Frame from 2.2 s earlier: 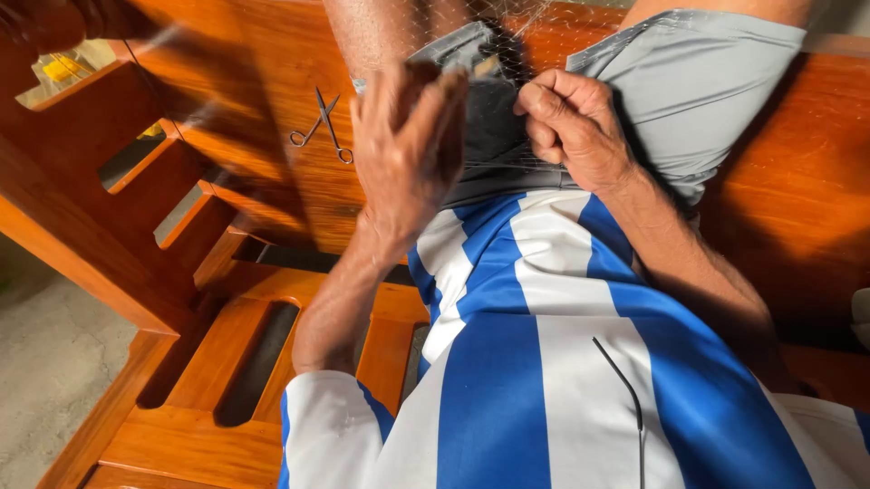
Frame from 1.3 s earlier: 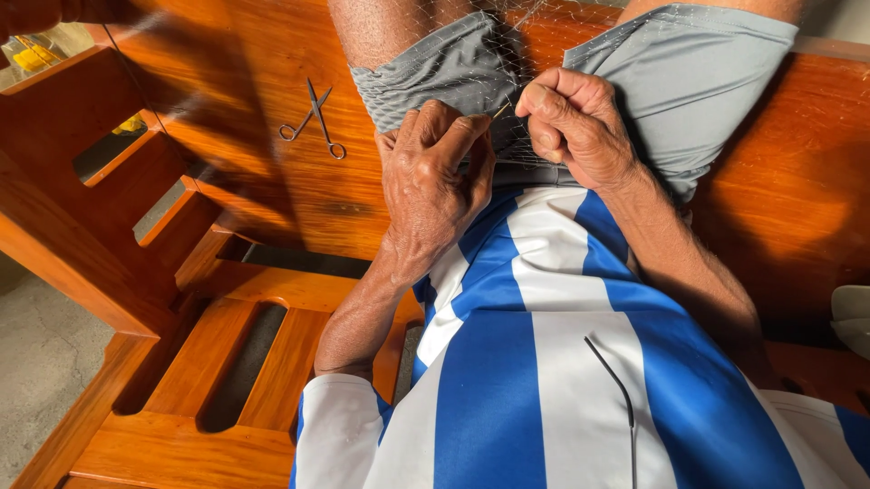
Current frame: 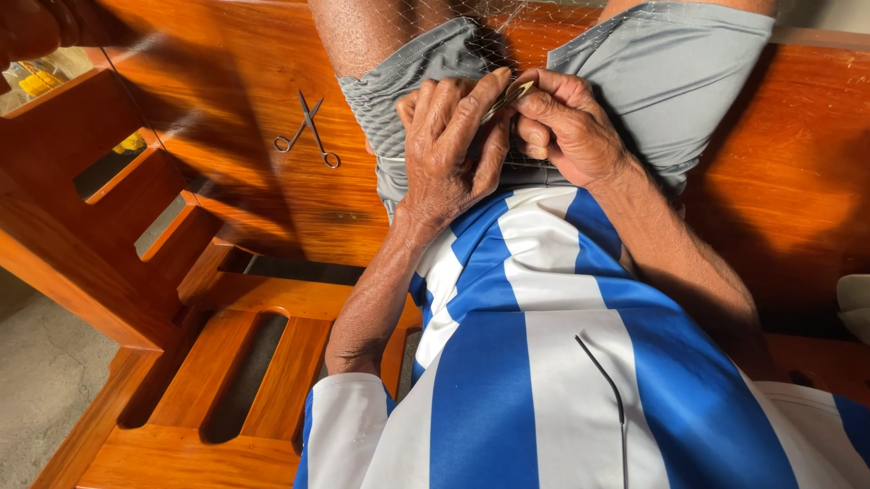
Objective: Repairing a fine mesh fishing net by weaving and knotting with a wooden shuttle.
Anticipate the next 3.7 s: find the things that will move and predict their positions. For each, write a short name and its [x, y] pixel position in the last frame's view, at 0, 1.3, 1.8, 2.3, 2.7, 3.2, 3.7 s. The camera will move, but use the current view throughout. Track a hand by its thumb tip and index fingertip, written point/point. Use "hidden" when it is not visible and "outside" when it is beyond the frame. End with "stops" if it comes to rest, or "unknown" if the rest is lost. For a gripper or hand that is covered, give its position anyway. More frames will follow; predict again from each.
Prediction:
wooden netting shuttle: [500, 103] hidden [662, 135] [612, 173] hidden hidden hidden
fine mesh fishing net: [496, 38] [510, 50] [497, 54] [486, 58] [486, 59] [490, 60] outside
right hand: [518, 97]/[510, 95] [521, 113]/[518, 101] [496, 114]/[495, 132] [506, 121]/[508, 105] [607, 48]/[568, 36] [554, 105]/[544, 79] [622, 78]/[597, 47]

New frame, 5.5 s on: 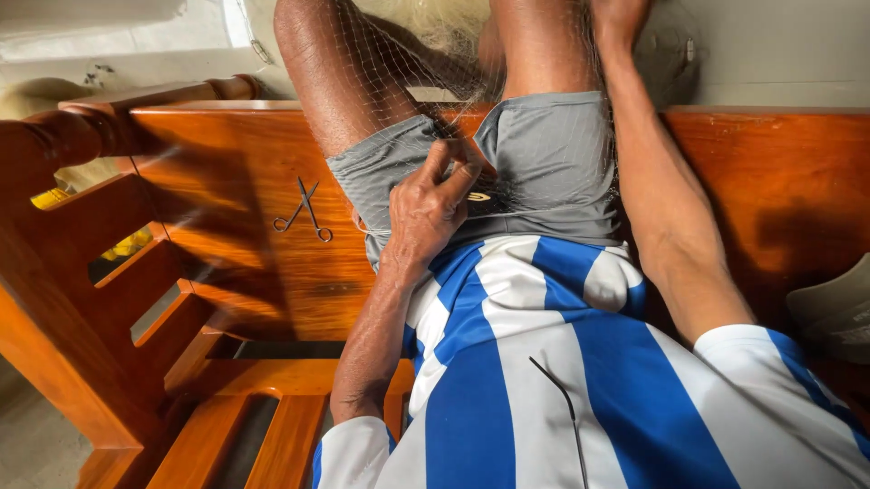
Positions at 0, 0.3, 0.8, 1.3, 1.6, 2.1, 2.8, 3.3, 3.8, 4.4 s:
wooden netting shuttle: [473, 196] [455, 160] [464, 150] [500, 154] [515, 208] [624, 185] [621, 198] [605, 188] [445, 168] [445, 167]
fine mesh fishing net: [455, 68] [454, 60] [475, 75] [483, 74] [489, 80] [475, 135] [471, 150] [476, 147] [478, 141] [475, 138]
left hand: [460, 166]/[476, 175] [438, 150]/[462, 137] [455, 140]/[483, 127] [485, 158]/[508, 125] [508, 198]/[518, 150] [564, 184]/[568, 172] [583, 205]/[601, 185] [573, 229]/[582, 170] [401, 157]/[430, 151] [418, 153]/[440, 155]
right hand: outside outside/[645, 18] [597, 147]/[590, 148] [626, 196]/[616, 183] [661, 173]/[670, 158] [532, 173]/[496, 168] [463, 184]/[458, 187] [474, 191]/[473, 191] [479, 189]/[475, 184] [473, 193]/[473, 187]

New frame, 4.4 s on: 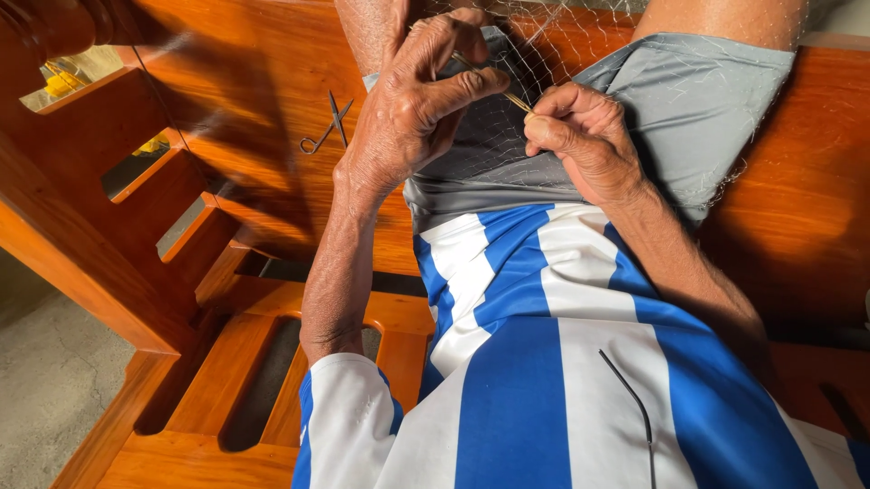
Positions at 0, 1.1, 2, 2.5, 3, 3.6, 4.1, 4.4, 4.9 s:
wooden netting shuttle: [511, 98] [588, 221] [505, 100] [521, 108] [578, 231] [575, 252] [590, 261] [601, 285] [590, 276]
left hand: [477, 74]/[506, 78] [577, 233]/[586, 206] [465, 118]/[485, 92] [501, 107]/[520, 97] [563, 215]/[571, 216] [554, 236]/[568, 230] [577, 242]/[578, 237] [589, 257]/[585, 256] [544, 266]/[596, 255]
right hand: [533, 129]/[535, 121] [544, 105]/[550, 108] [557, 101]/[561, 96] [550, 98]/[555, 99] [544, 108]/[545, 111] [541, 100]/[533, 92] [544, 85]/[538, 108] [538, 91]/[529, 113] [540, 96]/[533, 111]

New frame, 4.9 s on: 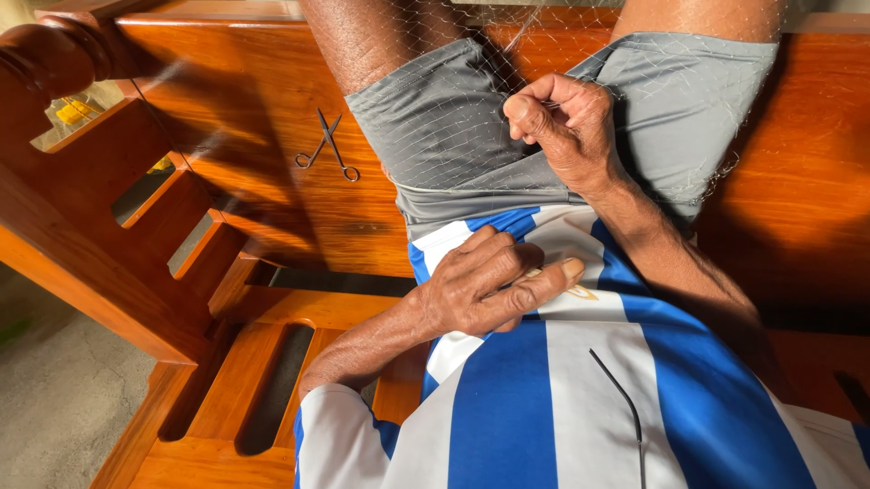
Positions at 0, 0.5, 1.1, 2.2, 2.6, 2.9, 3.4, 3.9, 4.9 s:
wooden netting shuttle: [565, 285] [569, 244] [376, 74] [493, 107] [493, 115] [491, 117] [525, 155] [518, 264] [504, 219]
fine mesh fishing net: [523, 57] [517, 65] [532, 61] [532, 62] [533, 58] [536, 58] [530, 49] [513, 57] [518, 75]
left hand: [521, 276]/[570, 264] [538, 252]/[571, 223] [464, 92]/[476, 87] [485, 96]/[498, 96] [484, 103]/[497, 106] [483, 107]/[493, 105] [516, 148]/[531, 127] [509, 240]/[524, 235] [499, 232]/[510, 220]
right hand: [515, 104]/[512, 117] [494, 133]/[495, 135] [507, 134]/[508, 134] [515, 143]/[516, 153] [532, 132]/[528, 136] [509, 129]/[505, 128] [501, 136]/[488, 109] [511, 91]/[500, 100] [497, 148]/[489, 156]

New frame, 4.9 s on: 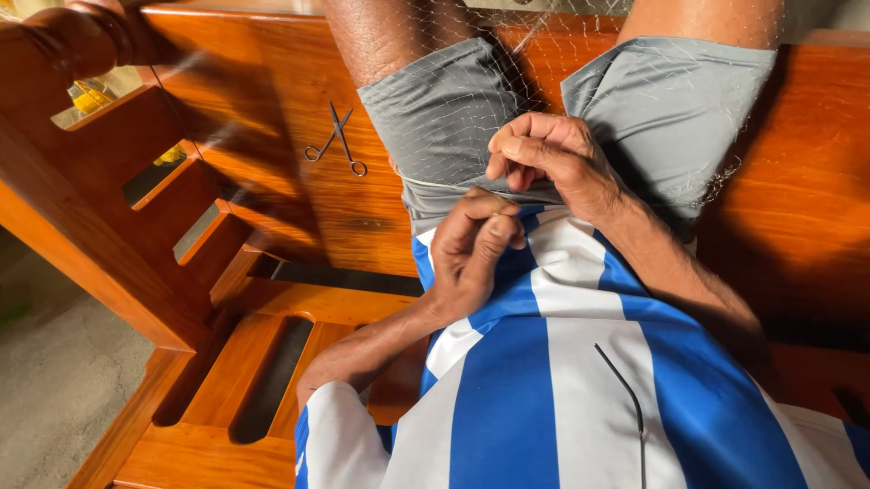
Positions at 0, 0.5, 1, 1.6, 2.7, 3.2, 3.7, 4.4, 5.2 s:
small metal scissors: [336, 137] [336, 137] [336, 137] [336, 137] [293, 144] [412, 192] [577, 257] [502, 229] [490, 188]
wooden netting shuttle: [508, 206] [506, 208] [510, 195] [615, 176] [689, 150] [657, 181] [658, 197] [690, 222] [635, 269]
fine mesh fishing net: [527, 71] [527, 66] [526, 63] [535, 82] [543, 105] [543, 105] [539, 106] [543, 107] [544, 84]
left hand: [504, 219]/[514, 208] [506, 221]/[519, 209] [510, 211]/[522, 195] [603, 192]/[604, 162] [297, 131]/[285, 112] [603, 271]/[605, 275] [553, 284]/[580, 264] [479, 279]/[507, 243] [466, 240]/[493, 215]
right hand: [504, 141]/[496, 149] [510, 128]/[511, 129] [512, 120]/[537, 129] [648, 160]/[551, 159] [638, 157]/[610, 149] [617, 196]/[593, 175] [626, 201]/[604, 184] [664, 224]/[639, 184] [624, 254]/[594, 243]

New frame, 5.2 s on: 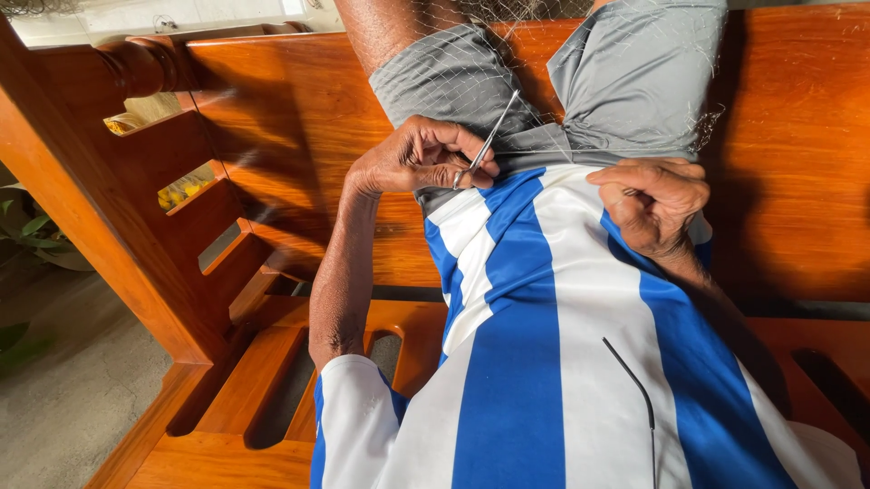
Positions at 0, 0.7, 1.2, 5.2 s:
small metal scissors: [488, 141] [471, 119] [462, 129] [496, 53]
wooden netting shuttle: [633, 194] [613, 205] [583, 213] hidden
left hand: [470, 185]/[493, 160] [446, 149]/[439, 148] [433, 147]/[410, 139] [456, 121]/[472, 70]
right hand: [621, 182]/[591, 177] [605, 193]/[577, 186] [587, 199]/[566, 199] unknown

